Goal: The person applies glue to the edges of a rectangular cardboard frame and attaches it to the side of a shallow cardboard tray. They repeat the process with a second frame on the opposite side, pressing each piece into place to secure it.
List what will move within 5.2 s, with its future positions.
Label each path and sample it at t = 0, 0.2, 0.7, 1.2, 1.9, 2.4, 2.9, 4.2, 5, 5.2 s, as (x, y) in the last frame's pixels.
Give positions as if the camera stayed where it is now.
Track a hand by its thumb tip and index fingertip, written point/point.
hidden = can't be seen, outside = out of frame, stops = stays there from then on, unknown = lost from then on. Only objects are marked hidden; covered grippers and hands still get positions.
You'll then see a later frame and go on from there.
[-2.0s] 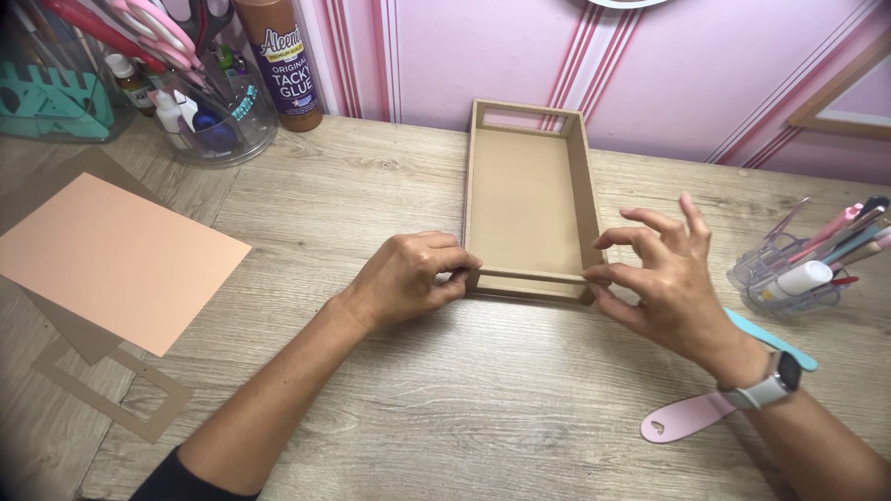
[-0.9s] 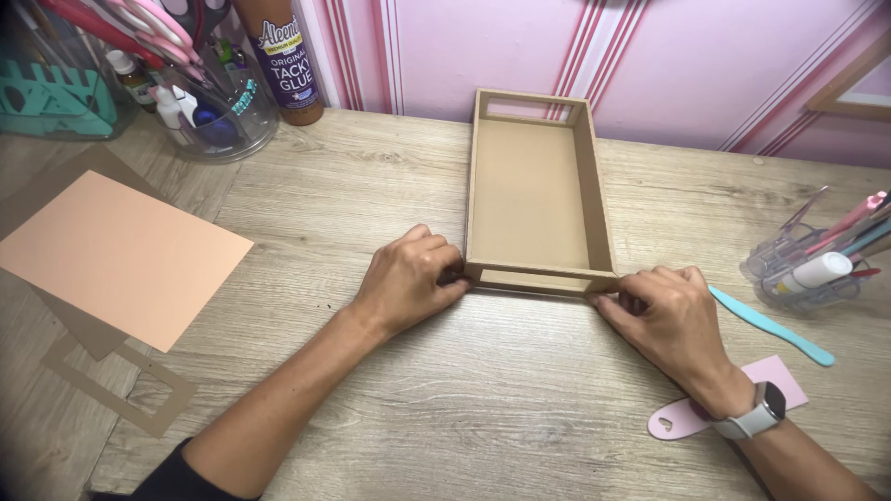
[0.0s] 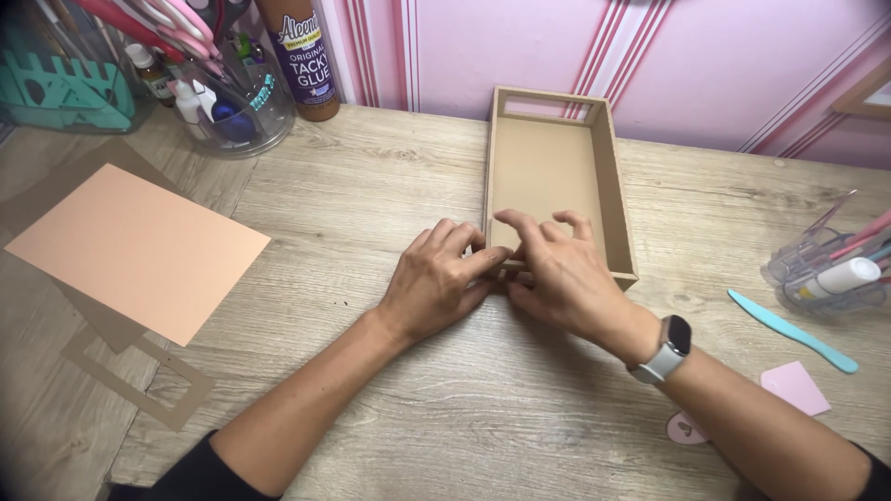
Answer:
left hand: (491, 278)/(504, 254) (485, 279)/(504, 254) (485, 278)/(506, 254) (480, 278)/(504, 241) (478, 265)/(483, 261) (486, 263)/(484, 261) (489, 260)/(476, 269) (478, 273)/(484, 267) (495, 289)/(494, 257) (511, 291)/(497, 258)
right hand: (517, 290)/(501, 219) (549, 296)/(533, 223) (607, 300)/(590, 237) (578, 309)/(566, 236) (496, 264)/(497, 260) (548, 275)/(543, 265) (632, 286)/(625, 276) (610, 299)/(622, 279) (592, 299)/(596, 259) (548, 290)/(561, 242)

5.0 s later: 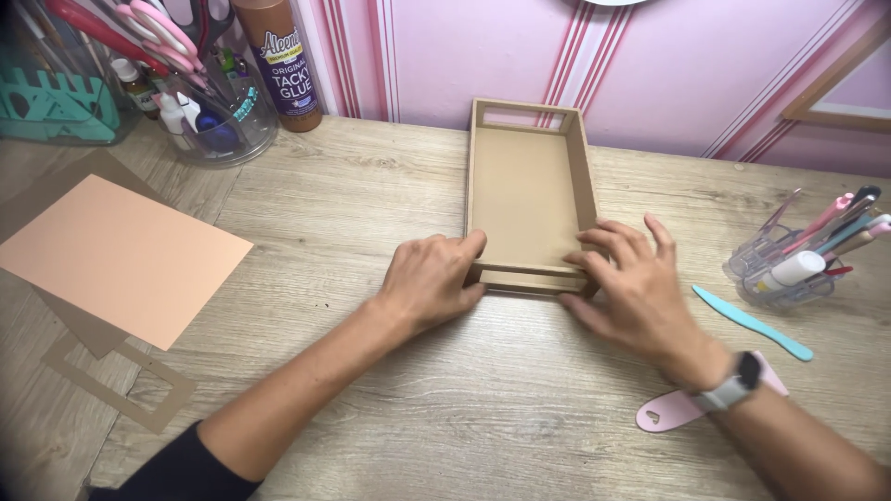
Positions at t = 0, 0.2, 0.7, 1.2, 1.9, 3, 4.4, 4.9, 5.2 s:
shallow cardboard tray: (530, 198) (530, 198) (530, 198) (530, 198) (525, 217) (492, 262) (524, 204) stops
rectangular cardboard frame: (118, 379) (118, 379) (118, 379) (118, 379) (118, 379) (118, 379) (118, 379) (118, 379) (168, 457)
left hand: (474, 290)/(471, 259) (488, 291)/(475, 259) (460, 290)/(474, 249) (461, 270)/(473, 258) (480, 297)/(463, 302) (405, 253)/(391, 201) (392, 296)/(400, 225) (160, 413)/(143, 357) outside/(228, 484)
right hand: (565, 298)/(567, 259) (523, 290)/(534, 243) (589, 301)/(600, 250) (602, 281)/(592, 264) (609, 302)/(598, 281) (593, 303)/(590, 246) (606, 318)/(626, 228) unknown

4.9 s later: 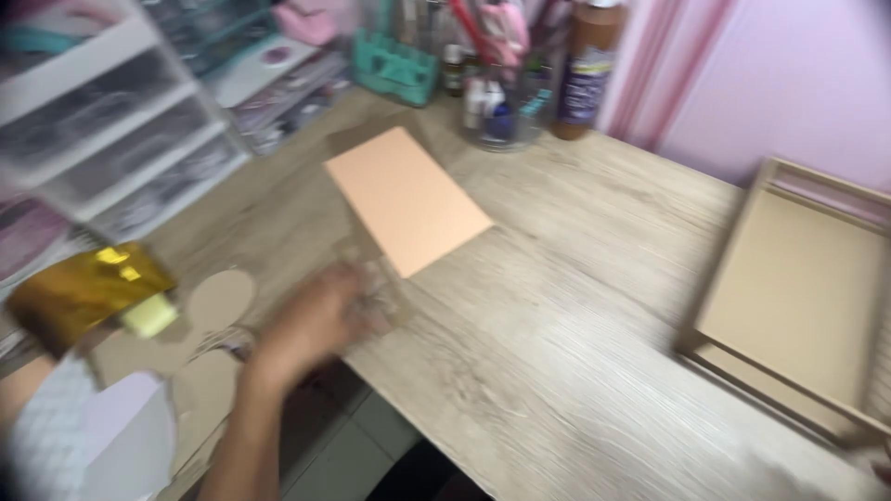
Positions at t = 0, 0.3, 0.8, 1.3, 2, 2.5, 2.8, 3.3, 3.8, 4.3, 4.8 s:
rectangular cardboard frame: (370, 283) (384, 360) (694, 484) outside (708, 480) (718, 486) outside (709, 495) outside (752, 413) (772, 392)
left hand: (383, 323)/(384, 275) (379, 427)/(411, 405) outside (709, 436)/(737, 442) (636, 449)/(648, 395) (637, 444)/(651, 429) (645, 482)/(660, 485) (643, 465)/(660, 467) outside/(757, 446) (669, 400)/(660, 333) (679, 329)/(700, 336)

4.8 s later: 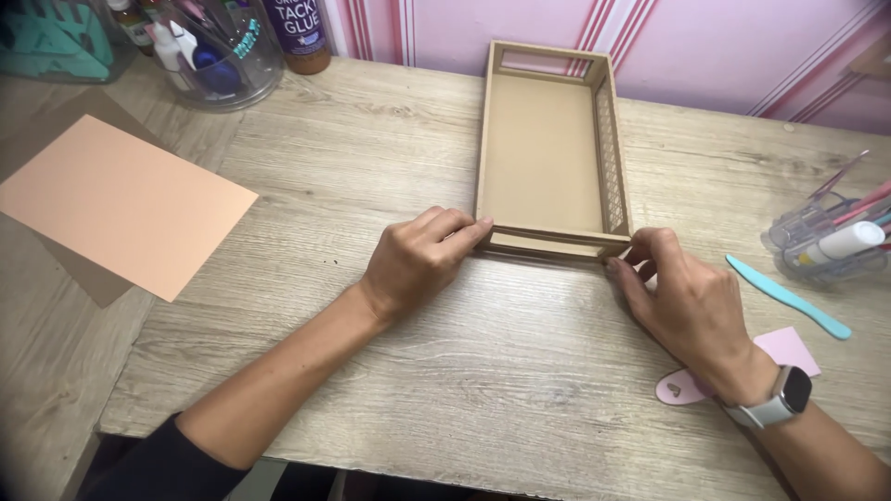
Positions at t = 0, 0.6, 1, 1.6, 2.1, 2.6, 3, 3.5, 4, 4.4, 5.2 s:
rectangular cardboard frame: (553, 246) (553, 246) (554, 246) (553, 245) (556, 244) (537, 337) (538, 334) (533, 334) stops
small white glue bottle with yellow tip: (840, 244) (840, 244) (840, 244) (840, 244) (840, 244) (840, 244) (848, 246) (659, 356) (625, 332) (625, 336) (629, 346)
left hand: (468, 226)/(485, 225) (491, 226)/(482, 229) (491, 223)/(478, 233) (492, 222)/(478, 236) (493, 224)/(488, 230) (552, 365)/(551, 352) (591, 467)/(557, 367) (589, 454)/(563, 372) (592, 444)/(569, 370) (592, 439)/(568, 369) (592, 434)/(567, 367)
right hand: (614, 264)/(636, 243) (608, 251)/(619, 233) (608, 254)/(621, 235) (612, 254)/(620, 233) (623, 250)/(624, 228) (618, 361)/(607, 346) (843, 223)/(859, 226) (659, 375)/(654, 348) (630, 372)/(628, 343) (633, 374)/(625, 344) (636, 379)/(634, 350)

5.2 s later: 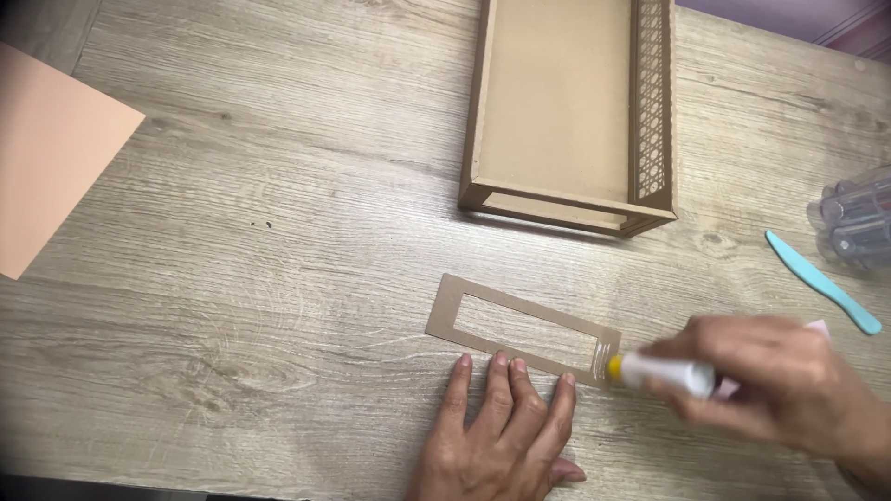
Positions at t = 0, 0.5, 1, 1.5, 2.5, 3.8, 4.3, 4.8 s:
small white glue bottle with yellow tip: (661, 373) (662, 390) (671, 347) (661, 340) (608, 336) (535, 308) (500, 294) (462, 292)
left hand: (596, 472)/(568, 376) (599, 473)/(565, 377) (598, 473)/(564, 378) (596, 466)/(562, 379) (593, 463)/(560, 379) (577, 454)/(556, 380) (584, 450)/(556, 376) (561, 426)/(554, 377)
right hand: (655, 400)/(655, 362) (654, 409)/(661, 374) (660, 369)/(664, 335) (658, 364)/(659, 334) (616, 343)/(615, 314) (559, 318)/(556, 288) (530, 313)/(531, 284) (501, 305)/(496, 279)

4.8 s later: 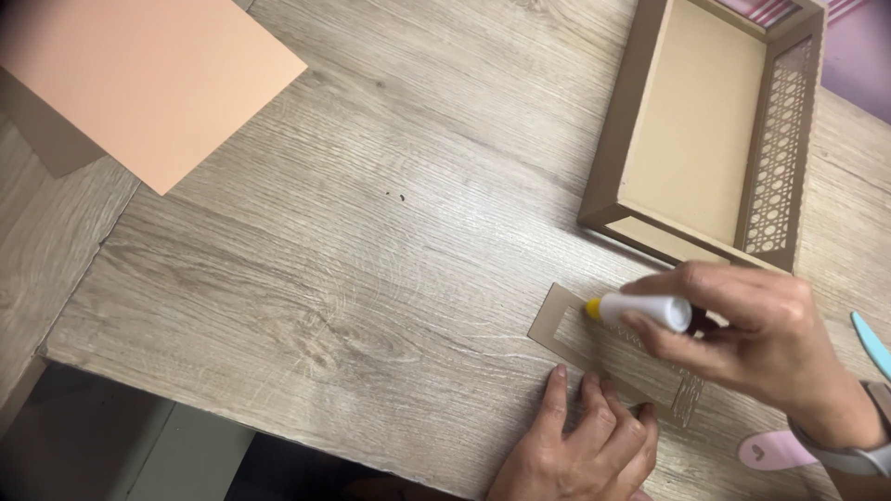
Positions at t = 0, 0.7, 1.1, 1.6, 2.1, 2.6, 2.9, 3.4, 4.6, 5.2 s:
small white glue bottle with yellow tip: (640, 310) (611, 291) (596, 307) (591, 343) (611, 307) (617, 302) (594, 333) (593, 326) (604, 354) (621, 369)
left hand: (655, 458)/(649, 409) (640, 436)/(647, 405) (640, 432)/(642, 405) (643, 442)/(641, 405) (655, 466)/(642, 403) (644, 448)/(643, 404) (640, 441)/(642, 404) (649, 455)/(643, 406) (652, 496)/(640, 409) (649, 491)/(644, 410)
right hand: (631, 329)/(630, 302) (606, 307)/(606, 282) (588, 323)/(587, 292) (580, 365)/(580, 334) (597, 330)/(601, 303) (608, 313)/(613, 291) (601, 335)/(596, 310) (591, 340)/(596, 313) (588, 376)/(592, 344) (605, 389)/(604, 353)

